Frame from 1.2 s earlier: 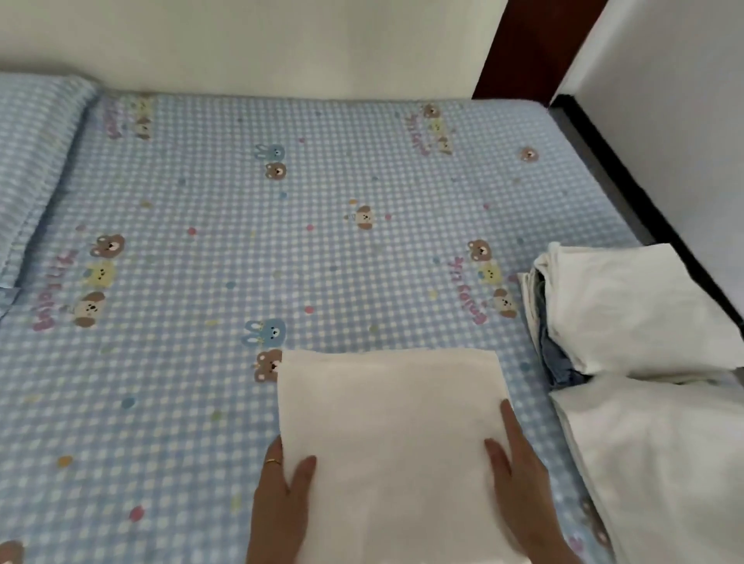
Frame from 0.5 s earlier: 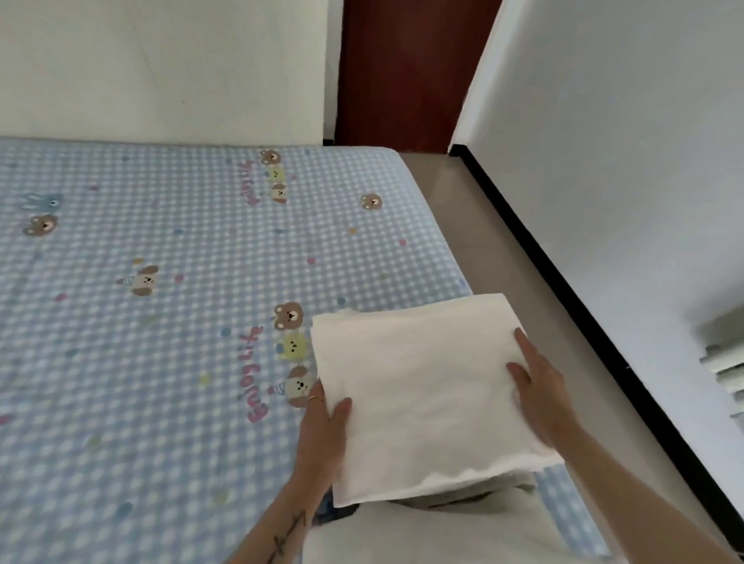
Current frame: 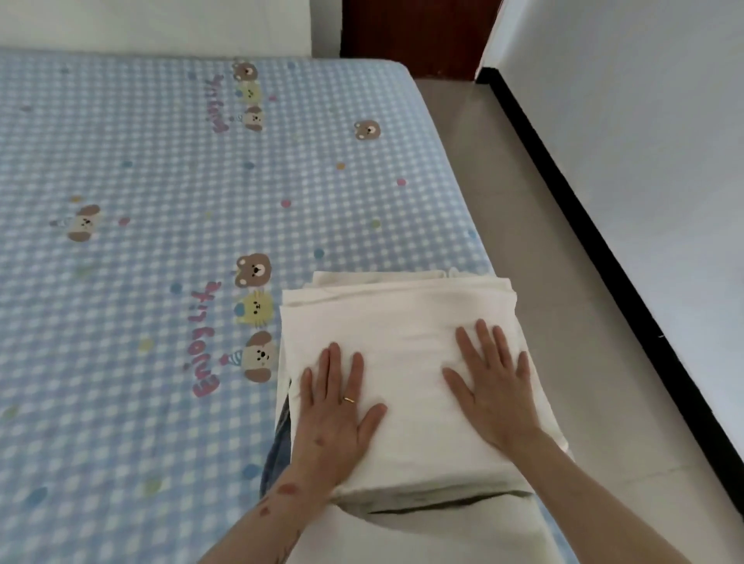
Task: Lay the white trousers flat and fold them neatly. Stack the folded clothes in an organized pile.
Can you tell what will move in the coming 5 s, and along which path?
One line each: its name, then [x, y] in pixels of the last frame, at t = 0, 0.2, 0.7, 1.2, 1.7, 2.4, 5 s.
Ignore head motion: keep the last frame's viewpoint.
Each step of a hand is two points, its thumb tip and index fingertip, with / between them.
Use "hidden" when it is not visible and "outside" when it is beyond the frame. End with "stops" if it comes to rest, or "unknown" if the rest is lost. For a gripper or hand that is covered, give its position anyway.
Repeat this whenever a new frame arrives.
flat folded white garment: [409, 390] [407, 385] [431, 371] [431, 371] [403, 375] [402, 372] [284, 65]
pile of folded white clothes and jeans: [389, 401] [389, 401] [389, 401] [389, 401] [389, 401] [393, 374] [279, 73]
left hand: [378, 404]/[354, 358] [375, 403]/[354, 359] [519, 449]/[403, 410] [439, 393]/[379, 444] [427, 413]/[389, 504] [424, 415]/[398, 482] unknown
right hand: [450, 370]/[464, 330] [449, 371]/[463, 332] [493, 353]/[471, 327] [426, 323]/[396, 284] [394, 326]/[371, 272] [401, 326]/[380, 322] unknown

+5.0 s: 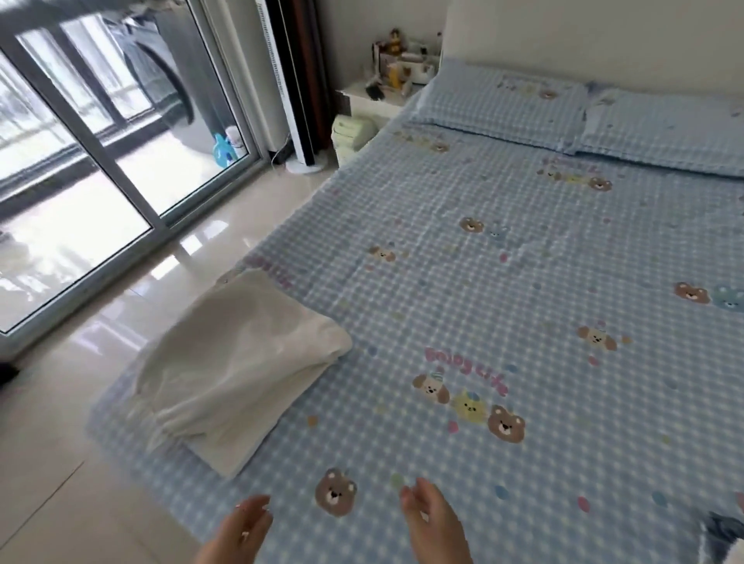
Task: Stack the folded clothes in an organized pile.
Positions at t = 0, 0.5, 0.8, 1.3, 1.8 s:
folded white trousers with elastic waistband: [238, 366] [238, 366] [232, 349] [243, 353] [289, 366]

